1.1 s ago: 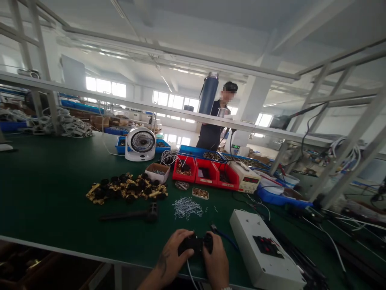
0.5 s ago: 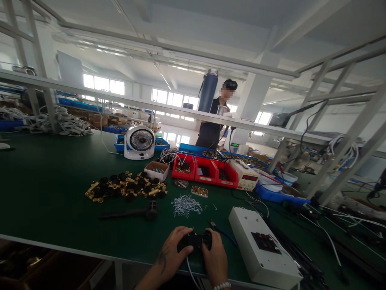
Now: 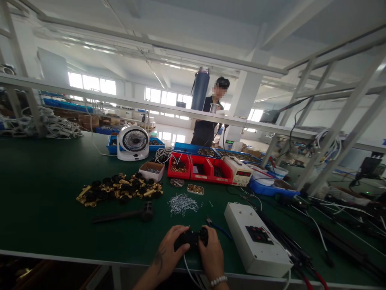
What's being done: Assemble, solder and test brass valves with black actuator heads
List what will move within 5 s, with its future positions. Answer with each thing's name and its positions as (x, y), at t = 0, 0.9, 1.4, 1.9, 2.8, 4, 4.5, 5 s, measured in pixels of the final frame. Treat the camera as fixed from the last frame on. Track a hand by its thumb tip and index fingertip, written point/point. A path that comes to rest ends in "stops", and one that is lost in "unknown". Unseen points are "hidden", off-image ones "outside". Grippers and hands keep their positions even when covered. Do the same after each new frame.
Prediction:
left hand: (187, 243)/(189, 229) (187, 243)/(189, 229) (187, 243)/(189, 229) (187, 243)/(189, 229) (187, 243)/(189, 228) (187, 244)/(189, 228) (187, 243)/(189, 226) (190, 238)/(190, 220)

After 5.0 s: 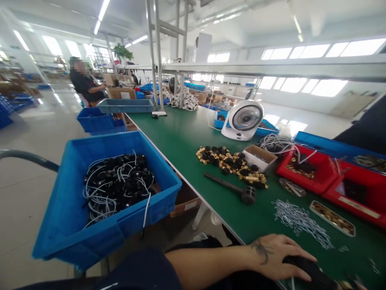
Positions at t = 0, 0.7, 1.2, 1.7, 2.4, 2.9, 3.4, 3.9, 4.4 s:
black actuator head with white cable: (305, 269) (329, 286) outside outside outside outside (317, 279) (353, 282) outside
left hand: (316, 282)/(319, 259) (345, 289)/(358, 288) unknown

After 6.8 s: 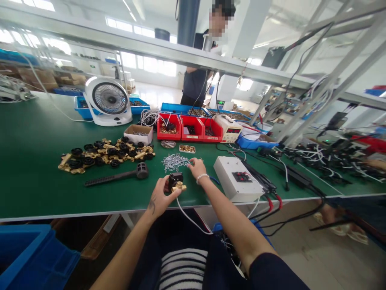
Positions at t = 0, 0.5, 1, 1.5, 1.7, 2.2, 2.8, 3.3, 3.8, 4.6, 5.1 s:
black actuator head with white cable: (176, 179) (175, 181) (175, 183) (178, 182) (178, 180) (178, 181) (177, 180) (178, 180) (181, 183) (180, 186) (183, 184)
brass valve body with black collar: (179, 188) (177, 189) (176, 191) (180, 191) (180, 189) (179, 189) (178, 188) (179, 188) (185, 191) (185, 194) (185, 194)
small metal cotter pin: hidden hidden hidden (189, 165) (186, 175) (186, 180) (185, 180) (186, 179) (193, 178) (184, 182) hidden
right hand: (186, 162)/(188, 161) (180, 173)/(182, 170) (179, 168)/(182, 167) (187, 167)/(187, 167) (188, 178)/(186, 176) (188, 182)/(183, 181) (187, 183)/(182, 182) (187, 181)/(185, 180) (197, 176)/(195, 176) (187, 183)/(184, 185) (197, 172)/(201, 163)

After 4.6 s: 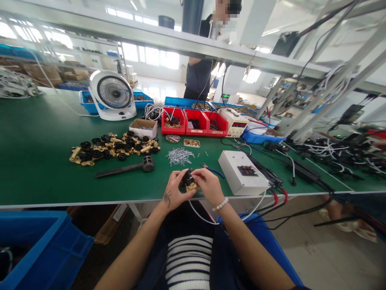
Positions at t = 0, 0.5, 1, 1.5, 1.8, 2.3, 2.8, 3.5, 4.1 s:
blue-handled pliers: (212, 171) (212, 171) (211, 175) (205, 178) (225, 165) (203, 178) (206, 178) (202, 178) (205, 179)
left hand: (194, 189)/(188, 170) (193, 188)/(188, 169) (192, 187)/(187, 169) (191, 186)/(186, 168) (191, 187)/(186, 169) (191, 187)/(187, 169) (186, 180)/(182, 166) (198, 190)/(191, 171) (191, 184)/(185, 175)
right hand: (194, 175)/(191, 177) (204, 165)/(208, 156) (206, 169)/(207, 175) (211, 177)/(209, 170) (215, 168)/(213, 163) (204, 176)/(204, 172) (197, 180)/(200, 181) (195, 181)/(196, 180) (209, 176)/(210, 172)

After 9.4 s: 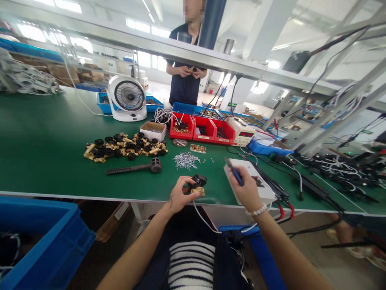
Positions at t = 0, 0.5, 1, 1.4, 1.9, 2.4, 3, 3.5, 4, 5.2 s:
blue-handled pliers: (235, 172) (232, 178) (216, 180) (235, 173) (226, 180) (222, 176) (213, 188) (241, 172) (214, 189) (217, 183)
left hand: (199, 193)/(194, 185) (199, 193)/(195, 176) (199, 194)/(196, 176) (199, 194)/(197, 176) (199, 195)/(197, 176) (199, 195)/(198, 177) (200, 196)/(198, 177) (201, 196)/(199, 177) (201, 197)/(199, 177) (203, 196)/(198, 183)
right hand: (227, 179)/(224, 174) (226, 177)/(223, 174) (221, 182)/(219, 178) (227, 179)/(223, 174) (227, 180)/(223, 175) (227, 181)/(223, 176) (225, 186)/(221, 183) (230, 179)/(224, 174) (226, 187)/(222, 184) (210, 192)/(206, 182)

